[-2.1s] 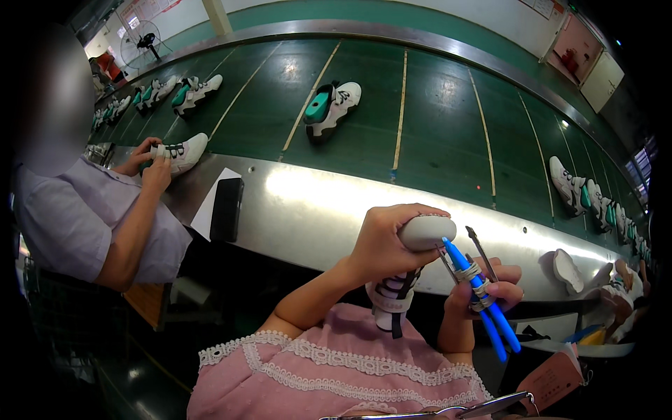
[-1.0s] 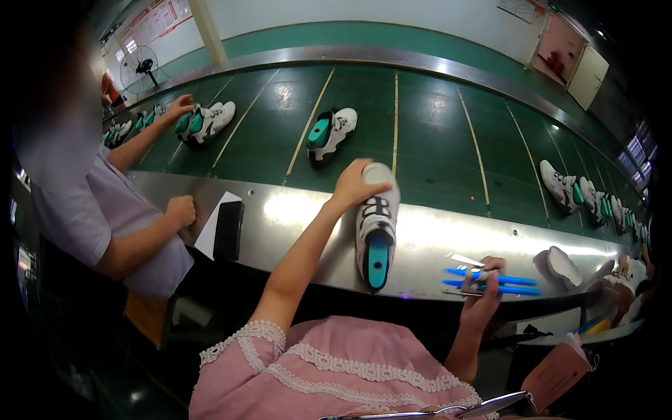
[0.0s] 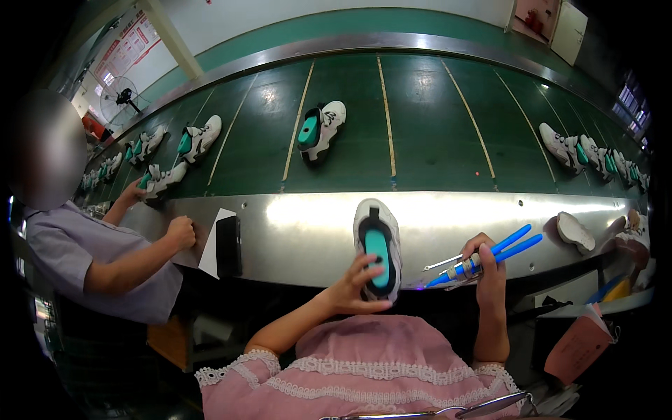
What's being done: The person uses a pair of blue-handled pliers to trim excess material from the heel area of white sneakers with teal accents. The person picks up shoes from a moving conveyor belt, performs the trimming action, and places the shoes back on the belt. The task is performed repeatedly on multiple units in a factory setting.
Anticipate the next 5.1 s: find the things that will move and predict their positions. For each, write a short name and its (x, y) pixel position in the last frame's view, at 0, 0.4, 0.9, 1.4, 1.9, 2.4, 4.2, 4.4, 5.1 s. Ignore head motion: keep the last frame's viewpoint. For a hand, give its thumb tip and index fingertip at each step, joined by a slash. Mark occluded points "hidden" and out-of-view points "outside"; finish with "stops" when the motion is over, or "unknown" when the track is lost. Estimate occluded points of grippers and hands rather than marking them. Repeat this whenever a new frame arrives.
bundle of blue pens and metal dividers (plier-like tool): (478, 261) (481, 281) (464, 293) (455, 292) (439, 290) (406, 210) (432, 252) (435, 251) (442, 248)
white sneaker with teal insert: (376, 250) (387, 246) (384, 245) (377, 245) (369, 244) (361, 199) (364, 130) stops
white sneaker with teal insert: (320, 130) (320, 130) (320, 130) (320, 130) (320, 130) (320, 130) (313, 209) (330, 223) (329, 224)
left hand: (383, 306)/(386, 289) (404, 294)/(401, 224) (402, 293)/(394, 221) (395, 292)/(385, 220) (383, 289)/(373, 212) (369, 242)/(351, 156) (315, 252)/(289, 213) (319, 251)/(298, 216) (341, 183)/(327, 171)
right hand: (485, 246)/(470, 257) (495, 270)/(472, 270) (472, 288)/(456, 281) (463, 286)/(449, 282) (438, 288)/(431, 278) (364, 209)/(383, 207) (437, 240)/(427, 248) (441, 240)/(432, 248) (435, 238)/(442, 235)

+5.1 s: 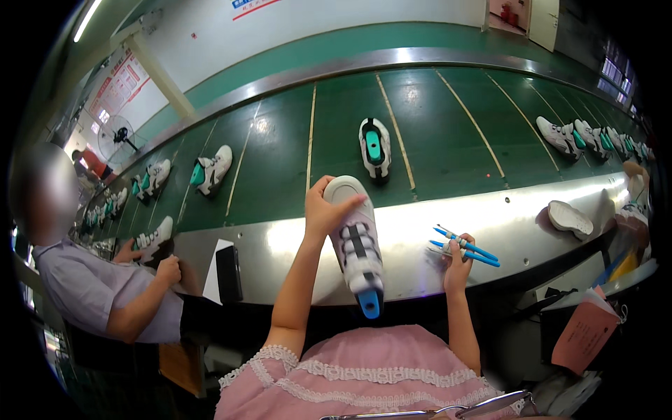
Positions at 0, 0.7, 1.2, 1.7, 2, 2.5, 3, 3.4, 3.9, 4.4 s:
bundle of blue pens and metal dividers (plier-like tool): (462, 249) (461, 280) (436, 286) (464, 283) (460, 277) (449, 283) (439, 282) (404, 323) (391, 336) (380, 340)
white sneaker with teal insert: (355, 241) (365, 282) (360, 282) (359, 285) (351, 247) (333, 274) (321, 283) (303, 286) (295, 290) (290, 291)
left hand: (363, 200)/(347, 191) (407, 259)/(393, 233) (403, 260)/(390, 235) (406, 266)/(393, 236) (355, 199)/(341, 195) (356, 323)/(346, 283) (349, 328)/(323, 290) (352, 327)/(322, 255) (348, 329)/(321, 261) (346, 331)/(317, 262)
right hand: (455, 241)/(461, 237) (451, 284)/(479, 262) (421, 291)/(456, 277) (443, 275)/(482, 263) (465, 269)/(466, 261) (461, 267)/(450, 276) (446, 269)/(437, 277) (410, 319)/(411, 305) (385, 339)/(397, 321) (372, 345)/(386, 324)

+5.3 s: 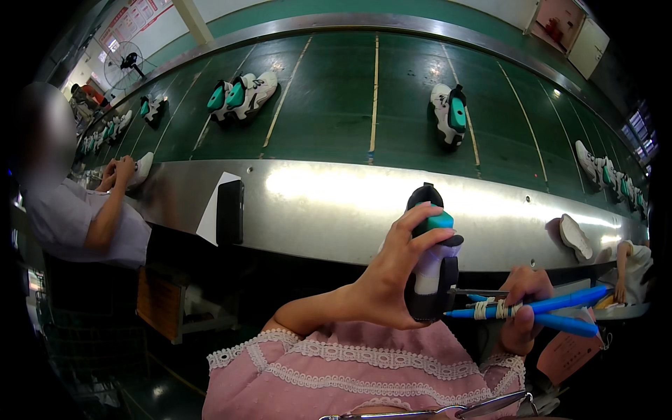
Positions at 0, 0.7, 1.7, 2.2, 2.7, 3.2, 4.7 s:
bundle of blue pens and metal dividers (plier-like tool): (514, 310) (499, 308) (487, 311) (475, 313) (470, 314) (464, 311) (495, 283)
white sneaker with teal insert: (433, 256) (411, 248) (403, 250) (395, 250) (387, 250) (378, 248) (357, 229)
left hand: (442, 303)/(454, 230) (424, 296)/(426, 215) (419, 299)/(422, 219) (412, 299)/(414, 219) (405, 299)/(404, 220) (396, 296)/(396, 215) (374, 282)/(366, 185)
right hand: (522, 310)/(512, 296) (506, 320)/(498, 294) (494, 324)/(489, 296) (479, 325)/(478, 297) (478, 329)/(475, 297) (470, 325)/(471, 295) (523, 288)/(509, 264)

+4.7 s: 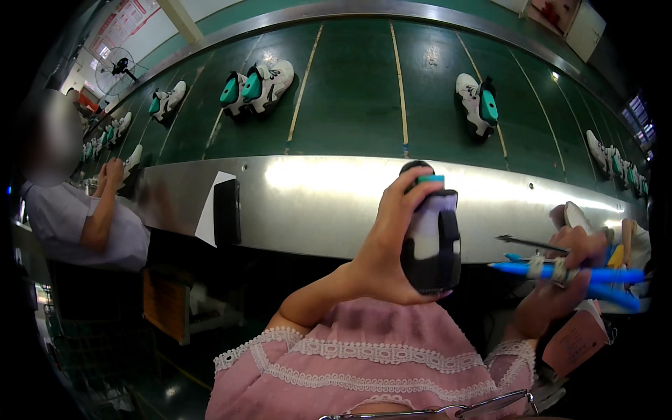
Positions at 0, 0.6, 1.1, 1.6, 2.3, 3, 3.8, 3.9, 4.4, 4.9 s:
bundle of blue pens and metal dividers (plier-like tool): (562, 273) (481, 227) (488, 228) (487, 227) (488, 220) (485, 218) (482, 225) stops
white sneaker with teal insert: (430, 231) (435, 163) (448, 99) stops
white sneaker with teal insert: (269, 86) (269, 86) (269, 86) (269, 86) (269, 86) (269, 86) (269, 86) (269, 86) (267, 85) (277, 112)
left hand: (444, 282)/(444, 186) (426, 232)/(449, 208) (419, 178)/(419, 160) (360, 178)/(355, 161) (357, 163)/(344, 152) (353, 160)/(341, 146) (348, 179)/(340, 165) (347, 181)/(338, 161) (271, 100)/(250, 91) (275, 126)/(260, 111)
right hand: (588, 275)/(569, 255) (492, 217)/(483, 220) (502, 222)/(494, 221) (500, 221)/(490, 219) (502, 211)/(494, 209) (500, 209)/(490, 205) (496, 215)/(488, 213) (495, 216)/(486, 215) (496, 218)/(485, 214) (495, 224)/(486, 218)

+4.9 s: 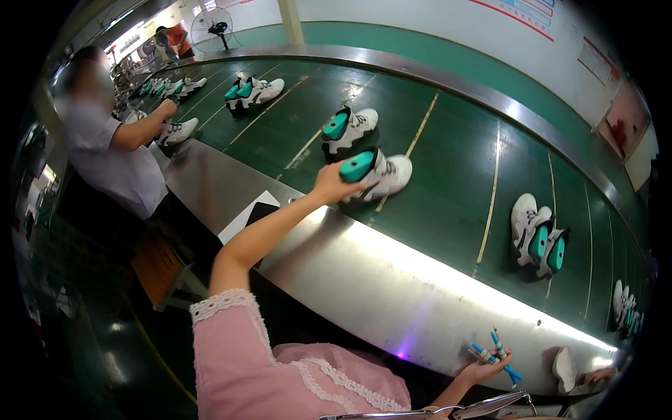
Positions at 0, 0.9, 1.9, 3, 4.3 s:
bundle of blue pens and metal dividers (plier-like tool): (495, 356) (488, 343) (446, 418) (419, 411) (435, 381)
white sneaker with teal insert: (375, 175) (376, 264) (380, 360) (368, 360) (374, 280)
left hand: (366, 187)/(356, 162) (388, 225)/(370, 208) (422, 357)/(435, 333) (408, 358)/(425, 334) (394, 250)/(382, 231)
right hand: (511, 358)/(505, 349) (502, 346)/(498, 335) (440, 415)/outside (413, 407)/outside (465, 377)/(445, 372)

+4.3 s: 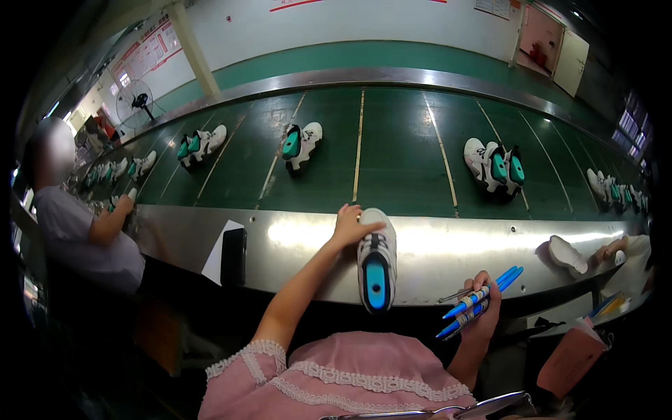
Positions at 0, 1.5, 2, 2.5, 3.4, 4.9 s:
bundle of blue pens and metal dividers (plier-like tool): (476, 300) (445, 321) (423, 314) (386, 284) (455, 281) (449, 280)
white sneaker with teal insert: (376, 260) (385, 275) (382, 274) (378, 257) (355, 285) (421, 161)
white sneaker with teal insert: (301, 145) (301, 145) (301, 145) (301, 145) (301, 145) (315, 191)
left hand: (383, 227)/(364, 218) (382, 316)/(382, 259) (376, 312)/(370, 254) (367, 289)/(361, 220) (346, 323)/(356, 337) (306, 207)/(297, 203)
right hand: (498, 281)/(479, 288) (453, 320)/(443, 313) (427, 315)/(425, 306) (370, 287)/(385, 275) (466, 267)/(457, 273) (462, 269)/(452, 273)

